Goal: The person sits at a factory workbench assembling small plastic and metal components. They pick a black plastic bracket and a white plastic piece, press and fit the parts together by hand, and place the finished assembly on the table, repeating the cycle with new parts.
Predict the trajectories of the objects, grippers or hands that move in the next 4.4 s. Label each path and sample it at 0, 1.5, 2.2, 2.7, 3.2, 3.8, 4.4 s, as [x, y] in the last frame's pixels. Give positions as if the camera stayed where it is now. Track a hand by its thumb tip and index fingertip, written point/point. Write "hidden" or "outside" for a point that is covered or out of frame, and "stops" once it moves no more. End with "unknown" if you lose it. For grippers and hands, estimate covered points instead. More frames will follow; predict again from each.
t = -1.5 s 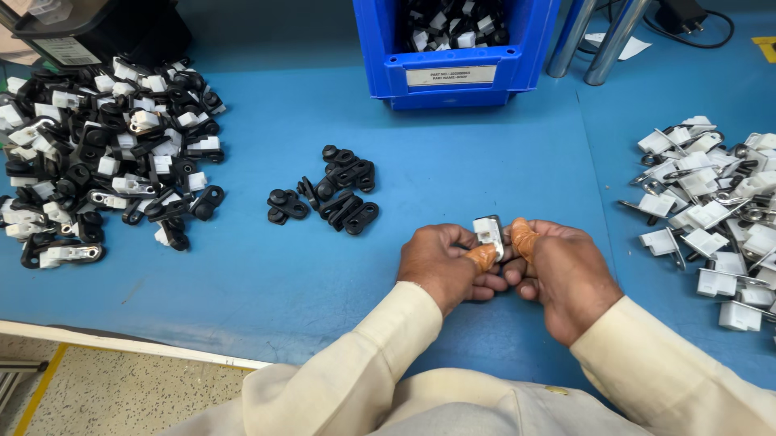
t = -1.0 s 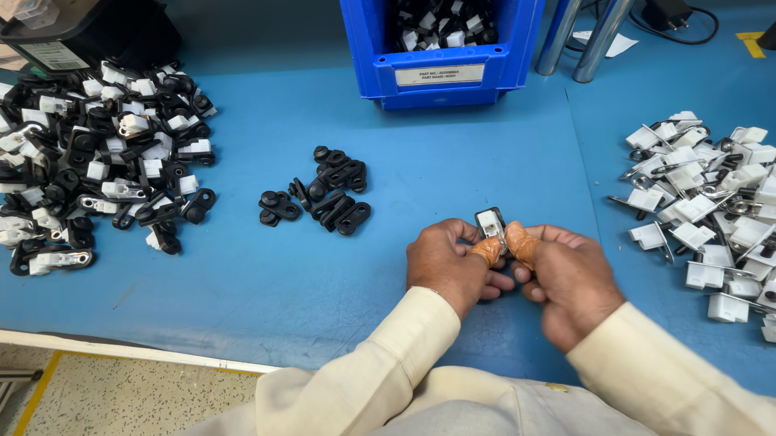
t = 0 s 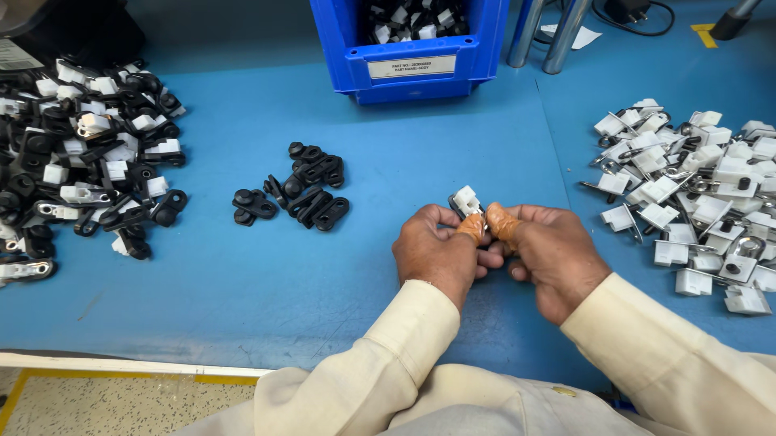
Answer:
black and white bracket assembly: [468, 208] [487, 222] [492, 219] [492, 207] [487, 208] [468, 201] [453, 104]
left hand: [475, 224]/[468, 224] [485, 221]/[488, 201] [492, 222]/[487, 225] [492, 212]/[488, 213] [499, 206]/[485, 209] [466, 222]/[456, 196] [230, 200]/[222, 187]
right hand: [495, 216]/[487, 226] [509, 205]/[503, 212] [539, 198]/[522, 217] [533, 195]/[514, 208] [519, 198]/[505, 204] [495, 190]/[484, 191] [458, 82]/[452, 85]

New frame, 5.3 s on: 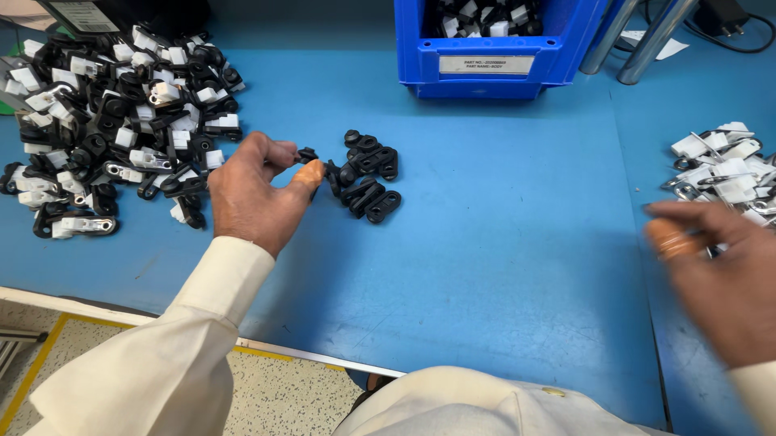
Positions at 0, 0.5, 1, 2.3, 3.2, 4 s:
black oval bracket: [308, 160] [491, 235] [508, 264] [571, 267] [559, 263] [559, 252]
white plastic piece with metal plate: hidden [672, 232] [603, 233] [590, 244] [571, 258] [574, 238]
left hand: [321, 166]/[294, 160] [486, 224]/[478, 222] [490, 251]/[484, 248] [561, 248]/[542, 256] [544, 242]/[544, 260] [553, 257]/[550, 260]
right hand: [645, 235]/[647, 215] [662, 239]/[677, 214] [602, 252]/[605, 215] [595, 264]/[601, 233] [589, 275]/[571, 241] [604, 253]/[577, 224]

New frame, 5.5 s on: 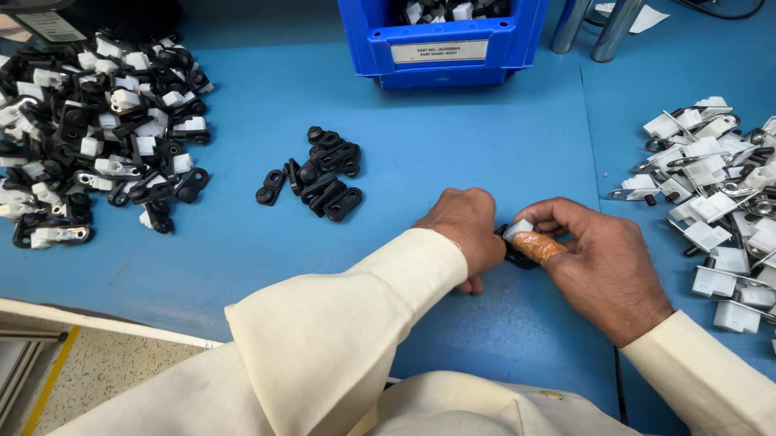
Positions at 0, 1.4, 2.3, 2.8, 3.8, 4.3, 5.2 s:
white plastic piece with metal plate: [519, 230] [520, 222] [528, 221] [530, 215] [521, 218] [511, 231] [509, 233]
left hand: [486, 247]/[481, 251] [490, 235]/[489, 229] [517, 245]/[497, 238] [497, 223]/[502, 236] [501, 225]/[499, 231] [481, 255]/[488, 238] [508, 246]/[503, 253]
right hand: [522, 242]/[519, 224] [515, 229]/[524, 209] [531, 232]/[523, 208] [521, 223]/[530, 208] [519, 225]/[522, 211] [516, 220]/[506, 216] [505, 214]/[517, 226]

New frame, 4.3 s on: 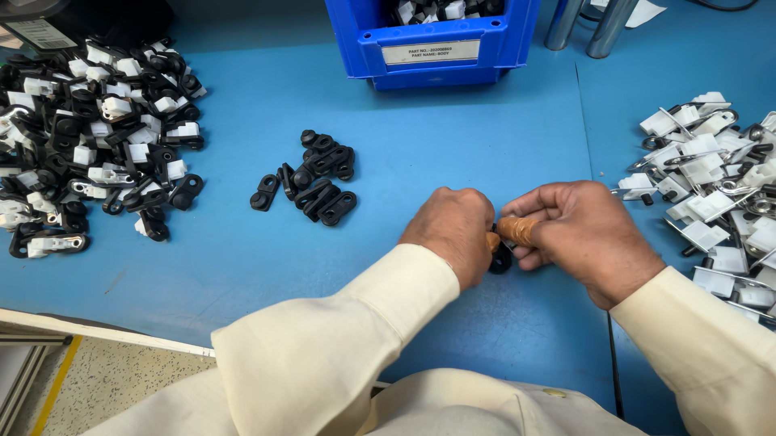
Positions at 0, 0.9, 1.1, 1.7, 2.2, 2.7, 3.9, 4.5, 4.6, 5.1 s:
black oval bracket: [498, 253] [500, 246] [491, 245] [486, 237] [484, 230] [487, 232] [495, 248] [507, 234] [503, 234] [509, 219]
white plastic piece with metal plate: [506, 235] [503, 238] [499, 236] [486, 230] [480, 223] [483, 224] [498, 248] [505, 234] [505, 232] [509, 219]
left hand: [476, 261]/[483, 242] [503, 251]/[498, 258] [497, 260]/[489, 259] [491, 251]/[485, 251] [479, 247]/[485, 245] [484, 245]/[479, 254] [490, 252]/[494, 227] [489, 256]/[497, 233] [486, 250]/[492, 233] [495, 237]/[495, 228]
right hand: [510, 225]/[501, 220] [499, 219]/[512, 230] [489, 221]/[510, 231] [505, 229]/[503, 242] [508, 221]/[501, 242] [524, 222]/[505, 250] [529, 246]/[520, 248] [544, 212]/[535, 229] [559, 228]/[536, 227] [555, 215]/[533, 225]

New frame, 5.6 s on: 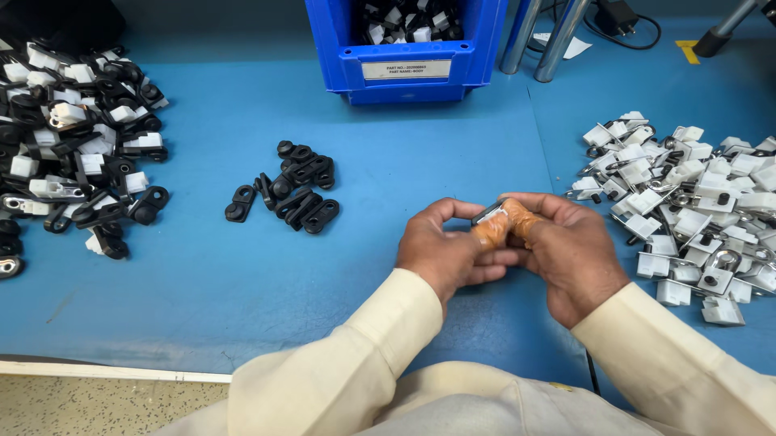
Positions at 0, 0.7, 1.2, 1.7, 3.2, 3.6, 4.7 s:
black oval bracket: [491, 213] [454, 252] hidden hidden hidden hidden hidden
white plastic piece with metal plate: [492, 214] [453, 247] hidden hidden hidden hidden hidden
black oval bracket: [240, 203] [240, 203] [229, 190] [369, 183] [466, 232] [471, 236] [473, 238]
white plastic piece with metal plate: [586, 188] [586, 188] [586, 188] [588, 187] [539, 221] [515, 218] [487, 235]
left hand: [498, 226]/[483, 209] [400, 255]/[400, 249] [244, 207]/[224, 178] [368, 202]/[363, 176] [459, 223]/[449, 220] [460, 226]/[449, 224] [467, 225]/[467, 237]
right hand: [514, 214]/[505, 205] [456, 224]/[444, 229] [488, 235]/[478, 227] [583, 199]/[582, 171] [529, 237]/[545, 210] [513, 235]/[521, 207] [507, 253]/[491, 220]

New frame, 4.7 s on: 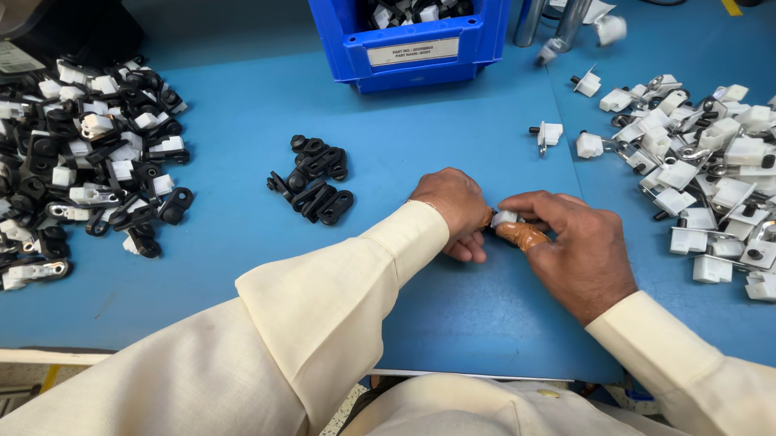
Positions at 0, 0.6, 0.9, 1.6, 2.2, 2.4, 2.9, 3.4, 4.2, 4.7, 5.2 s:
black oval bracket: [490, 222] [505, 226] [506, 224] [507, 231] [504, 225] [506, 228] [490, 222] [498, 218] [494, 199] [490, 202] [486, 201]
white plastic piece with metal plate: [504, 218] [506, 207] [508, 204] [506, 205] [511, 221] [506, 218] [493, 210] [495, 211] [493, 193] [490, 196] [486, 196]
left hand: [482, 209]/[483, 221] [486, 232]/[486, 229] [495, 226]/[488, 232] [481, 228]/[489, 225] [501, 225]/[500, 232] [502, 222]/[502, 232] [491, 221]/[492, 231] [485, 236]/[500, 233] [489, 222]/[499, 224] [485, 226]/[492, 225] [489, 216]/[491, 219]
right hand: [526, 235]/[507, 203] [511, 218]/[510, 193] [529, 215]/[504, 195] [512, 213]/[504, 193] [510, 202]/[512, 211] [502, 203]/[512, 207] [514, 188]/[511, 205] [513, 205]/[509, 217] [518, 209]/[511, 212] [516, 209]/[509, 215] [525, 213]/[508, 213]

